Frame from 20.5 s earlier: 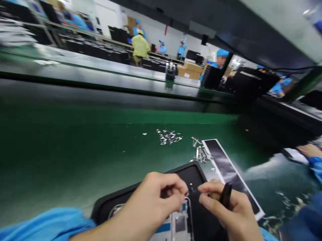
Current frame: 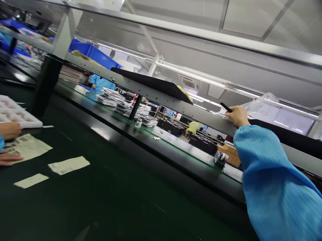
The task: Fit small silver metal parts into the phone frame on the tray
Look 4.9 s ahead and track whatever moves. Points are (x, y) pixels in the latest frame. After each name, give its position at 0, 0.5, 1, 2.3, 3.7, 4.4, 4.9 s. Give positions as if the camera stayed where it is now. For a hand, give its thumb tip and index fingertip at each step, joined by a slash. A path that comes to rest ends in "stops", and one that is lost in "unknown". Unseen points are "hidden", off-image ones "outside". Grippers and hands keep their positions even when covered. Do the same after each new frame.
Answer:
black tweezers: (227, 108) (220, 104) hidden outside hidden hidden hidden
right hand: (222, 113)/(225, 111) (214, 107)/(218, 106) outside outside unknown

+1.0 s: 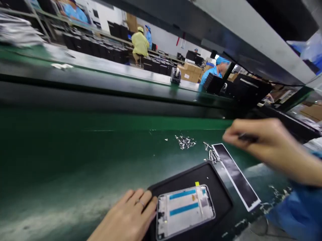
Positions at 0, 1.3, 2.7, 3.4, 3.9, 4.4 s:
black tweezers: (247, 138) (230, 153) (250, 157) (276, 190) (281, 199) (286, 207)
small silver metal strip: hidden (212, 147) (234, 155) (257, 183) (256, 200) (252, 201)
right hand: (224, 129)/(229, 134) (221, 153)/(219, 156) (238, 155)/(237, 162) (259, 183)/(258, 192) (265, 207)/(253, 201) (273, 210)/(272, 203)

